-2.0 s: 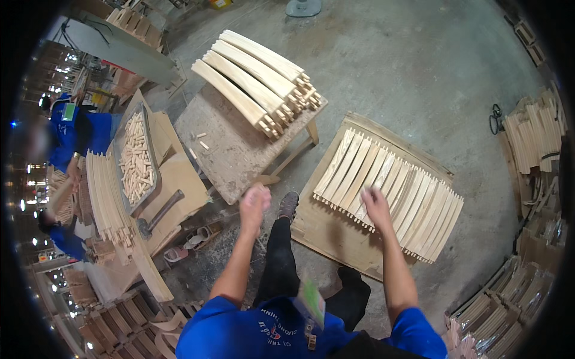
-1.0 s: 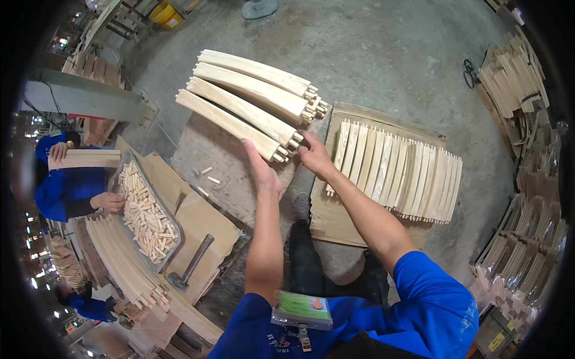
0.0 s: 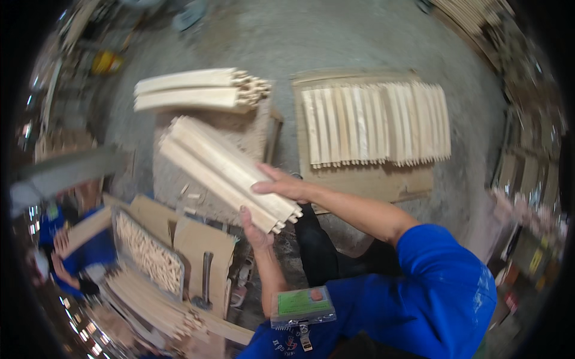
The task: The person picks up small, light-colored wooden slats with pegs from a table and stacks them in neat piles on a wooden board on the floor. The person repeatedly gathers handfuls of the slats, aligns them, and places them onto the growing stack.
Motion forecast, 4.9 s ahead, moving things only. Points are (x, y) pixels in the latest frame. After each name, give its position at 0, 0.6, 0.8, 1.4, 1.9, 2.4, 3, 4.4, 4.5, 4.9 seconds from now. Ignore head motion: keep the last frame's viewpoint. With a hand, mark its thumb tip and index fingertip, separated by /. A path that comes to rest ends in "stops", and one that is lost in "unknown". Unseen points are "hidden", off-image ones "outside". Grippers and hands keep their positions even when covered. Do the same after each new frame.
large bundle of pegged wooden slats: (229, 173) (329, 197) (360, 152) (371, 127) (374, 128) (382, 125) (352, 127) (354, 124) (357, 123) (380, 124)
left hand: (241, 209)/(249, 194) (357, 244)/(343, 222) (371, 197)/(357, 176) (379, 154)/(364, 141) (392, 144)/(365, 131) (388, 135)/(369, 113) (361, 135)/(339, 118) (362, 125)/(341, 111) (363, 125)/(345, 112) (383, 119)/(369, 108)
right hand: (252, 187)/(255, 166) (365, 236)/(359, 204) (381, 187)/(380, 164) (390, 145)/(383, 141) (395, 173)/(394, 173) (410, 220)/(414, 215) (402, 224)/(405, 222) stops

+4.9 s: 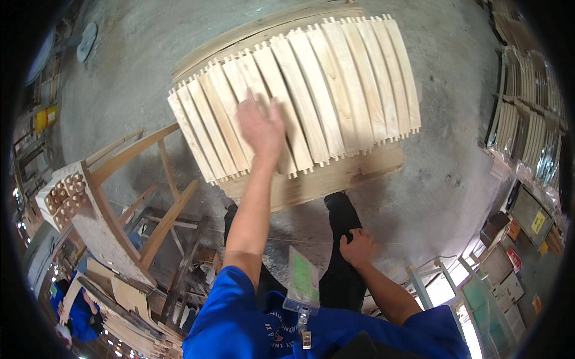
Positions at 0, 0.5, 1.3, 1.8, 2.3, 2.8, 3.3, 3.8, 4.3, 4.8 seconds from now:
small handful of pegged wooden slats: hidden hidden hidden (59, 208) (53, 230) (221, 132) (224, 125) (233, 119) (233, 119) hidden
curved wooden slat with pegs: hidden (328, 94) hidden hidden hidden hidden (270, 108) (260, 108) (100, 241) (96, 226)
left hand: (275, 101)/(248, 92) (345, 106)/(316, 76) (250, 139)/(230, 121) (34, 194)/(39, 226) (45, 216)/(51, 211) (246, 157)/(206, 135) (235, 128)/(212, 119) (275, 122)/(251, 116) (114, 246)/(110, 241) (93, 224)/(98, 227)
right hand: (345, 238)/(353, 231) (349, 238)/(356, 231) (347, 233)/(355, 227) (340, 230)/(348, 226) (340, 232)/(349, 227) (342, 236)/(350, 231) (344, 238)/(352, 231) (344, 234)/(352, 228) (319, 226)/(326, 215) (70, 216)/(41, 189)

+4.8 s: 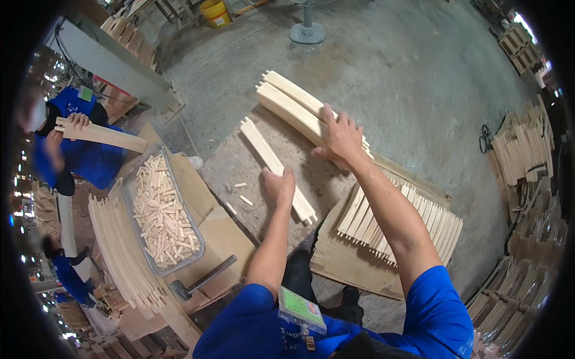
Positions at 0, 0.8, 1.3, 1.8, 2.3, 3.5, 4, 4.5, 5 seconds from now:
curved wooden slat with pegs: (276, 169) (276, 173) (276, 173) (276, 173) (276, 173) (276, 173) (272, 168) (292, 131) (296, 133)
two-column bundle of pegged wooden slats: (305, 109) (305, 126) (374, 212) (383, 208) (376, 210) (381, 213) stops
left hand: (287, 169)/(267, 169) (316, 154)/(316, 163) (359, 269)/(350, 246) (368, 230)/(365, 224) (365, 228)/(361, 224) (374, 228)/(371, 215) (282, 162)/(261, 160) (307, 122)/(272, 125) (308, 132)/(281, 127)
right hand: (318, 151)/(328, 104) (322, 160)/(336, 149) (362, 278)/(383, 257) (368, 237)/(383, 231) (357, 250)/(368, 249) (370, 262)/(359, 261) (373, 325)/(368, 327) (362, 326)/(357, 327) (367, 326)/(361, 325)

